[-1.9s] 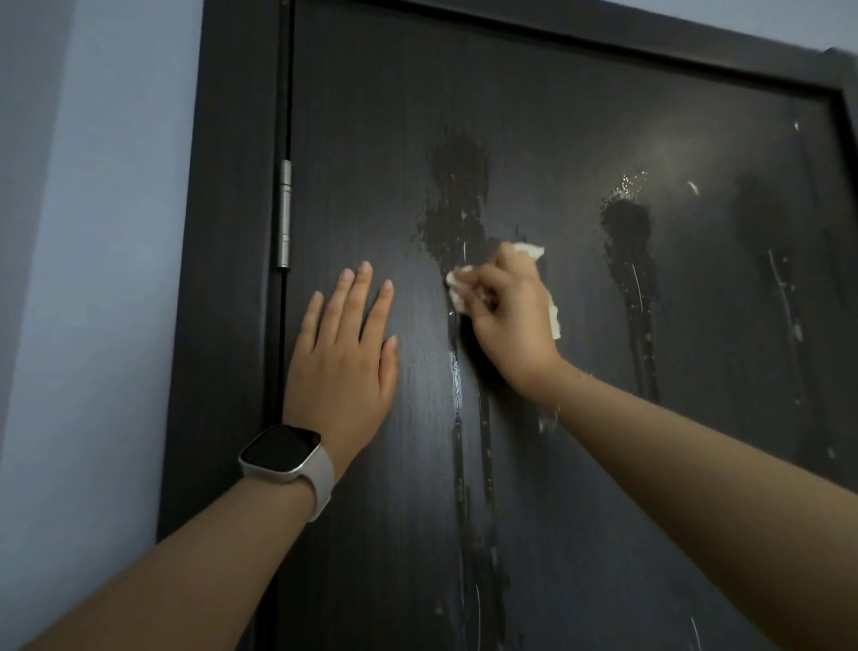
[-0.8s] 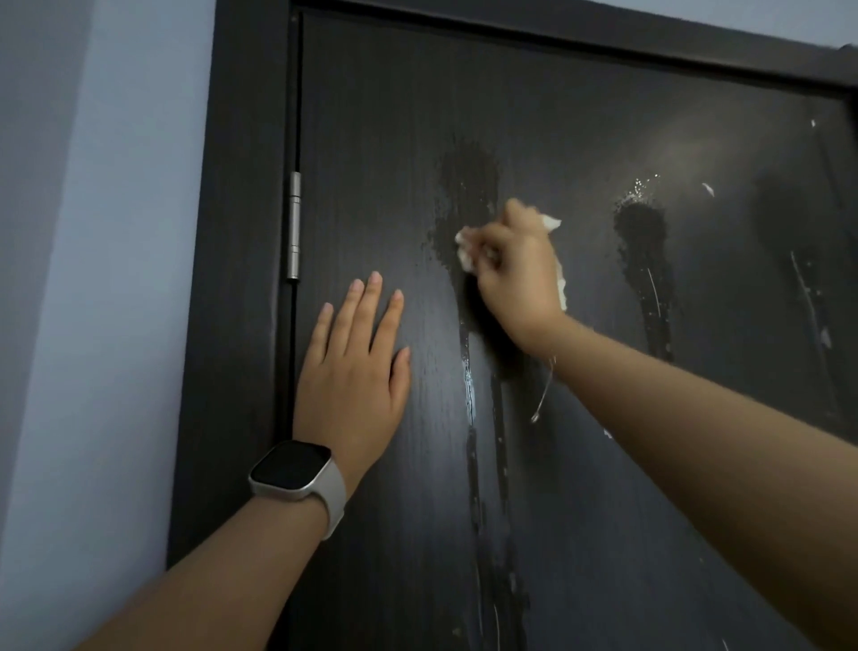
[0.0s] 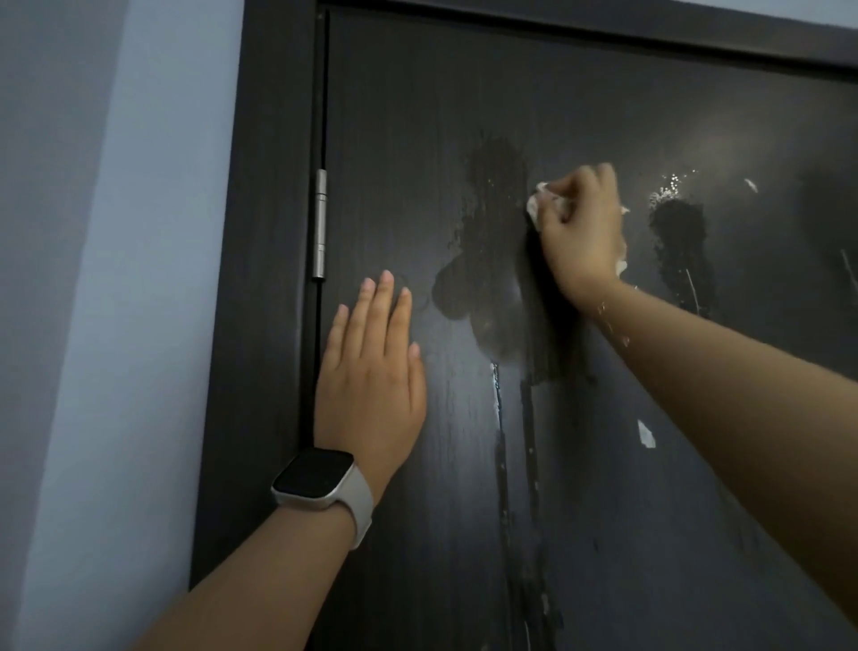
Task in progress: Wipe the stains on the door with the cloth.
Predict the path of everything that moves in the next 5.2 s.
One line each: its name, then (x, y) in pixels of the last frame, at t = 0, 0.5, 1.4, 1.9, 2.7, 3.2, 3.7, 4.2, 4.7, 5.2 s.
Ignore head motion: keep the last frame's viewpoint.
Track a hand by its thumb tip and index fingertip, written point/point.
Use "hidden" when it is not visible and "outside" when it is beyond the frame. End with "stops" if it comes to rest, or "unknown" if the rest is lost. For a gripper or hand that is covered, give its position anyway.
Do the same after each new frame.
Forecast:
crumpled white cloth: (556, 208) (569, 174) (386, 128) (506, 80) (437, 31) (349, 172) (430, 219) (491, 455) (557, 498) (602, 406)
left hand: (407, 342)/(396, 290) (408, 344)/(395, 290) (304, 243)/(277, 189) (297, 246)/(278, 192) (297, 247)/(279, 197) (291, 254)/(282, 204) (312, 357)/(292, 297) (397, 479)/(393, 411) (399, 509)/(384, 439) (399, 512)/(383, 446)
right hand: (548, 194)/(547, 199) (564, 155)/(562, 158) (353, 121)/(357, 110) (478, 58)/(504, 45) (417, 14)/(422, 5) (346, 173)/(343, 174) (442, 217)/(415, 198) (505, 468)/(469, 452) (557, 519)/(527, 492) (595, 416)/(583, 394)

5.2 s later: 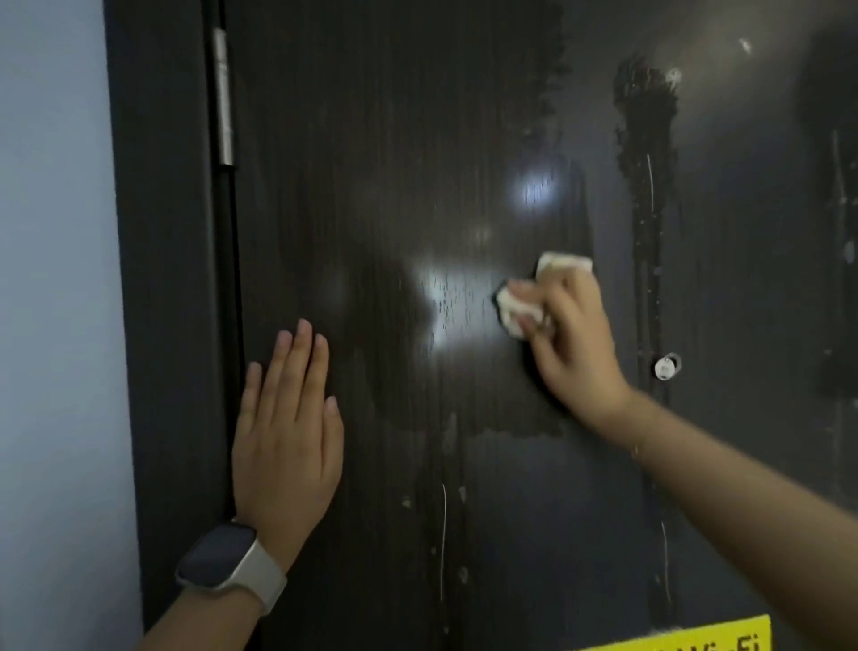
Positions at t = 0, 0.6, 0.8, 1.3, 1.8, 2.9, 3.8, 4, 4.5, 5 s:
crumpled white cloth: (534, 298) (502, 568) (476, 627) (453, 621) (465, 581) (500, 516) (451, 565) (448, 494) (475, 474) (432, 518)
left hand: (328, 393)/(312, 336) (366, 619)/(327, 539) (366, 633)/(326, 549) (359, 639)/(325, 549) (359, 627)/(321, 547) (360, 626)/(323, 545) (361, 638)/(324, 548) stops
right hand: (524, 308)/(518, 287) (477, 584)/(479, 563) (457, 627)/(463, 624) (439, 600)/(446, 603) (454, 583)/(457, 576) (496, 510)/(497, 509) (454, 549)/(452, 559) (456, 494)/(454, 489) (458, 484)/(464, 465) (415, 531)/(394, 512)

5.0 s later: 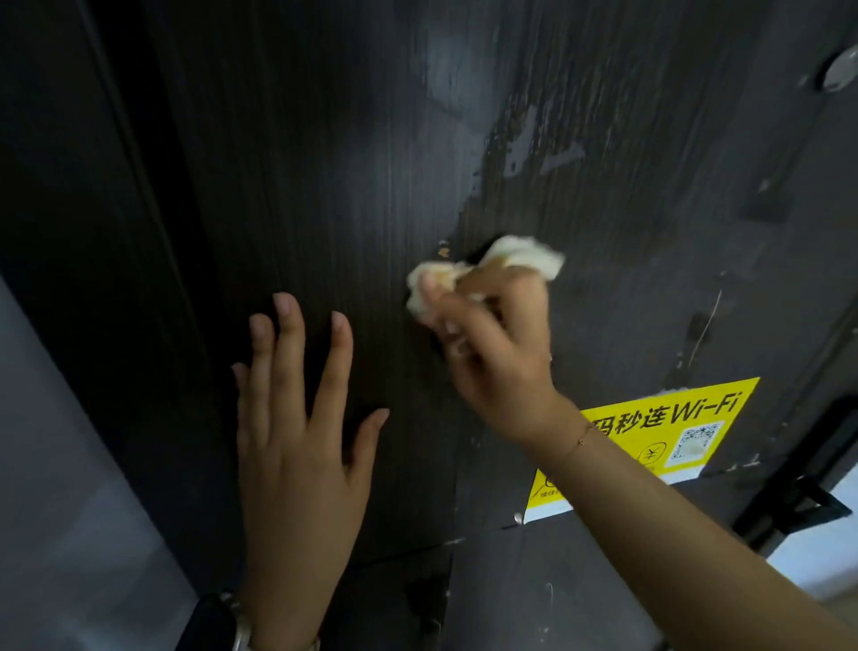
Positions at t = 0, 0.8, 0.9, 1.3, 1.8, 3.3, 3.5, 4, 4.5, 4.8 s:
crumpled white cloth: (472, 275) (485, 48) (353, 270) outside outside (360, 518) (409, 431) (455, 510) (493, 520) (431, 562)
left hand: (377, 406)/(329, 311) (197, 309)/(125, 226) (185, 308)/(131, 224) (132, 310)/(100, 233) (133, 311)/(97, 232) (230, 450)/(190, 390) (263, 480)/(220, 432) (263, 471)/(221, 436) (268, 494)/(218, 457) (270, 537)/(230, 483)
right hand: (445, 293)/(421, 266) (469, 82)/(468, 65) (326, 298)/(314, 295) outside outside (331, 549)/(307, 536) (365, 494)/(350, 470) (433, 557)/(416, 539) (480, 543)/(462, 526) (433, 571)/(422, 556)

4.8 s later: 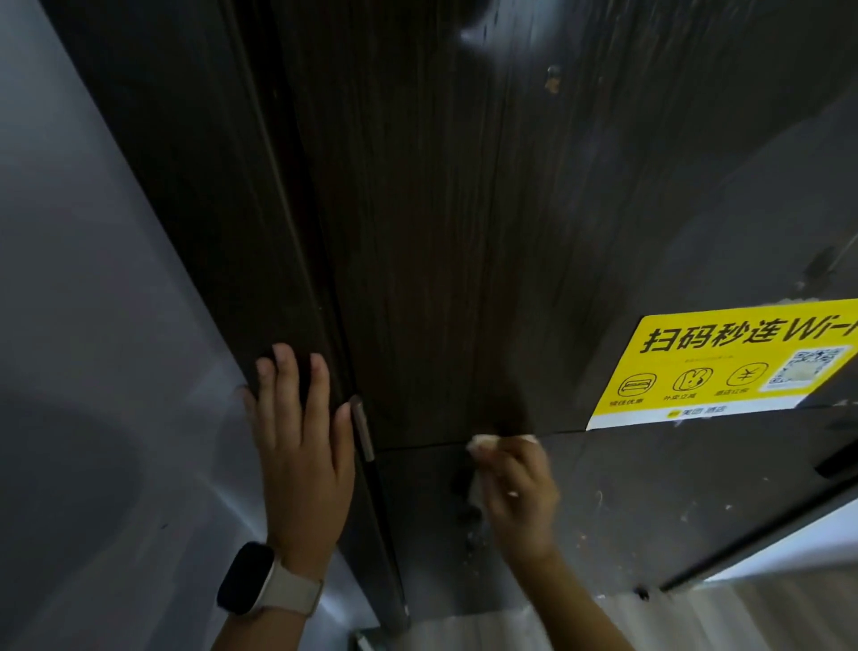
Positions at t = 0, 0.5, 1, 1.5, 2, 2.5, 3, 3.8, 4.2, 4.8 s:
crumpled white cloth: (489, 452) (574, 441) (508, 409) (425, 384) (644, 261) (745, 198) outside (759, 275) (810, 298) outside
left hand: (345, 405)/(309, 350) (343, 409)/(313, 354) (342, 410)/(315, 354) (339, 414)/(315, 356) (466, 371)/(460, 297) (526, 300)/(515, 226) (666, 262)/(673, 181) (665, 264)/(676, 179) (678, 265)/(682, 180) (729, 257)/(725, 167)
right hand: (490, 460)/(481, 446) (559, 445)/(560, 441) (485, 415)/(484, 408) (392, 399)/(378, 380) (621, 275)/(609, 262) (722, 217)/(725, 191) outside (741, 290)/(748, 271) (795, 292)/(808, 287) outside

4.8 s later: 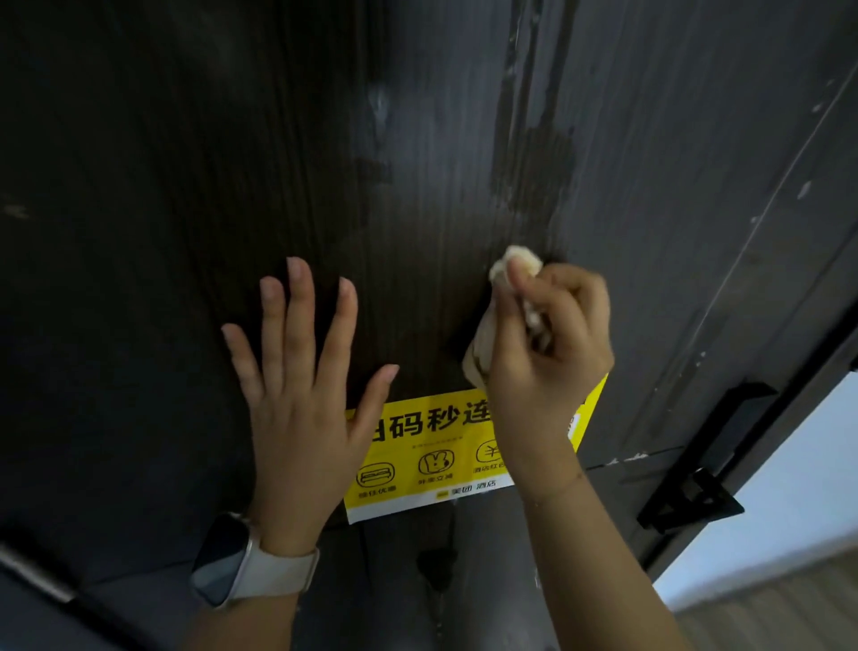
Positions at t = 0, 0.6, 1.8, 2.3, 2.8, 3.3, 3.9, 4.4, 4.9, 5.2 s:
crumpled white cloth: (517, 293) (517, 370) (515, 358) (506, 358) (529, 336) (450, 347) (505, 235) (507, 130) (543, 83) (482, 93)
left hand: (386, 353)/(330, 274) (387, 354)/(333, 273) (387, 353)/(331, 271) (391, 351)/(333, 269) (389, 352)/(333, 270) (356, 357)/(323, 273) (250, 251)/(178, 160) (236, 258)/(189, 163) (227, 127)/outside (231, 136)/outside
right hand: (510, 287)/(513, 282) (509, 366)/(509, 366) (509, 343)/(514, 354) (482, 348)/(485, 360) (511, 329)/(510, 340) (414, 365)/(405, 355) (467, 246)/(442, 258) (493, 145)/(462, 156) (550, 56)/(554, 13) (450, 66)/(465, 40)

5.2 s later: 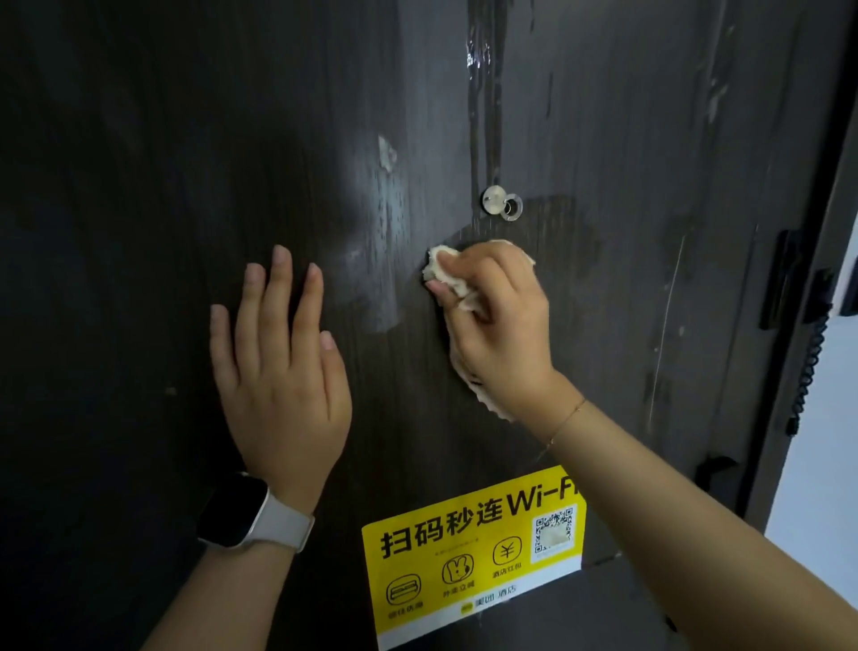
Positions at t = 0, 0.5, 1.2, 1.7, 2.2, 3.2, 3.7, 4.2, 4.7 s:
crumpled white cloth: (463, 289) (500, 284) (528, 284) (532, 263) (503, 205) (462, 119) (425, 137) (442, 32) (446, 7)
round metal peephole cover: (493, 200) (501, 208) (513, 208) (505, 212) hidden hidden (508, 206) stops
left hand: (313, 329)/(296, 265) (314, 331)/(297, 267) (313, 332)/(297, 270) (312, 332)/(297, 268) (312, 331)/(298, 268) (307, 328)/(293, 263) (198, 104)/outside (292, 55)/outside (299, 58)/outside
right hand: (442, 276)/(449, 263) (487, 241)/(489, 205) (537, 224)/(545, 189) (532, 216)/(531, 208) (483, 188)/(486, 193) (454, 145)/(433, 132) (381, 172)/(366, 166) (407, 57)/(399, 58) (445, 6)/(444, 25)

